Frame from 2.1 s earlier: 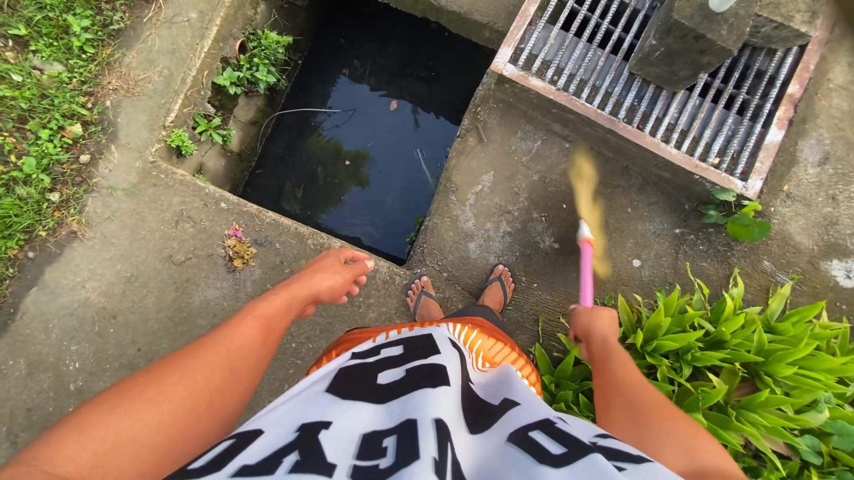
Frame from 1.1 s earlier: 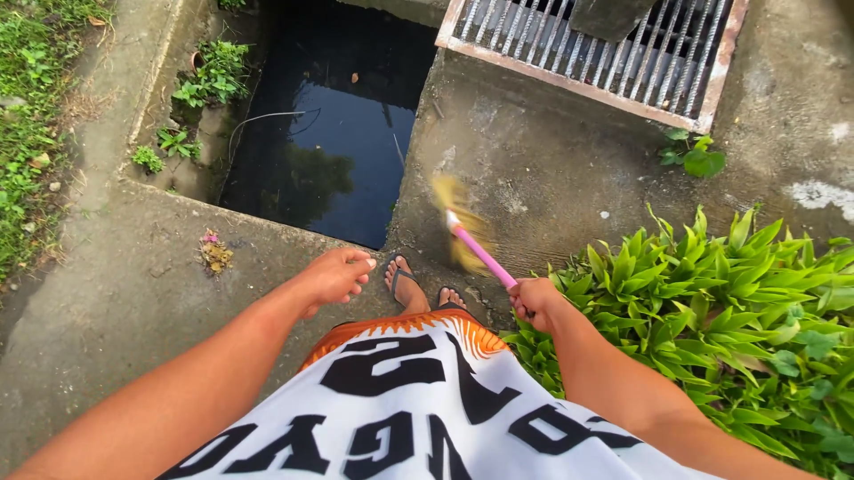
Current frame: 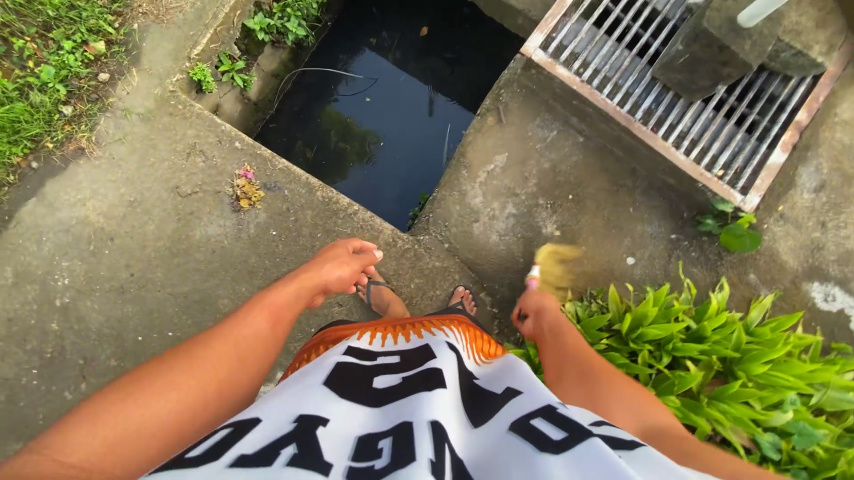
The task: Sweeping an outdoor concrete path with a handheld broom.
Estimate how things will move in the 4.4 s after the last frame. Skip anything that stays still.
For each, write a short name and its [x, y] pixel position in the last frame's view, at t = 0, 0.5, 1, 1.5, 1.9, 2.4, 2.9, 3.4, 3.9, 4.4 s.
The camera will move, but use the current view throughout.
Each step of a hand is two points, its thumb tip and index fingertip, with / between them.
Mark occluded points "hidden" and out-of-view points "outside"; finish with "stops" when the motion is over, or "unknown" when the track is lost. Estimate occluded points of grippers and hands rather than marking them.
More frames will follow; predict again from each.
straw broom with pink handle: [540, 273] [469, 186] [383, 185] [386, 206] [473, 218] [417, 149] [376, 167] [137, 237] outside outside
left hand: [378, 256]/[377, 255] [314, 225]/[318, 226] [266, 234]/[272, 234] [259, 242]/[265, 241] [267, 243]/[272, 243] [305, 182]/[310, 185] [304, 195]/[306, 200] [202, 265]/[226, 266] outside outside
right hand: [521, 296]/[523, 293] [471, 290]/[470, 284] [442, 301]/[449, 280] [443, 285]/[443, 279] [464, 283]/[466, 283] [480, 237]/[475, 234] [452, 198]/[455, 202] [252, 247]/[261, 252] outside outside

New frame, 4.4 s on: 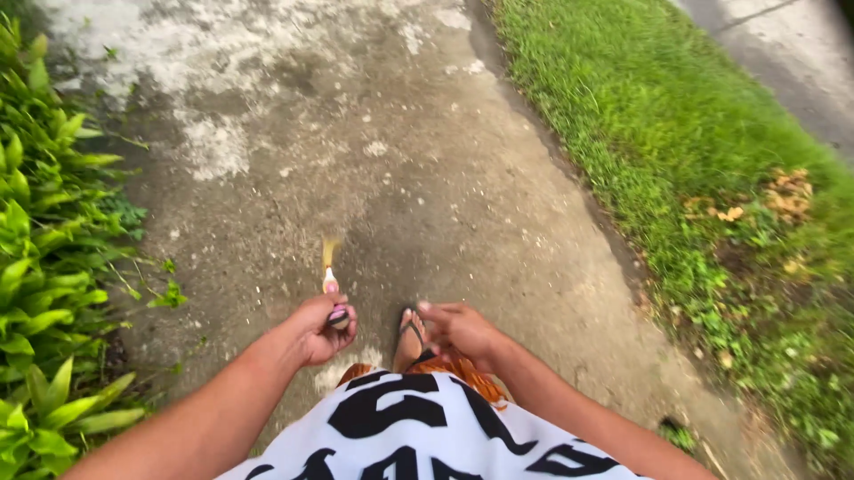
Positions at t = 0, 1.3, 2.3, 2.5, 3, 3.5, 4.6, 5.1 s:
straw broom with pink handle: [331, 283] [167, 159] outside outside outside outside outside outside
left hand: [343, 302]/[343, 308] [199, 175]/[196, 176] [186, 12]/[179, 6] outside outside outside outside outside
right hand: [421, 312]/[414, 323] [423, 48]/[424, 60] outside outside outside outside outside outside

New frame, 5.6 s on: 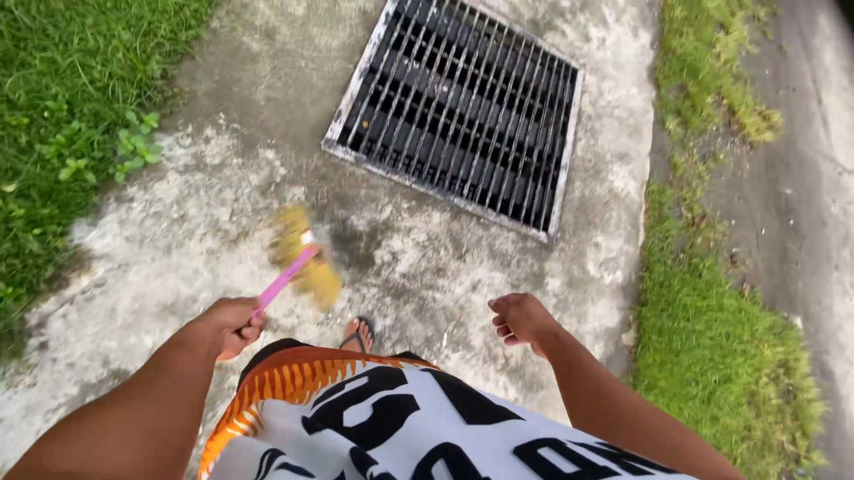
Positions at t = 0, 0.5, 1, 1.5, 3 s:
straw broom with pink handle: [306, 255] [158, 218] outside [227, 0] outside
left hand: [258, 305]/[261, 306] [157, 257]/[160, 260] [277, 40]/[279, 48] [238, 28]/[239, 28] outside
right hand: [492, 303]/[491, 313] [492, 194]/[490, 210] [478, 36]/[478, 54] outside/[480, 8] outside

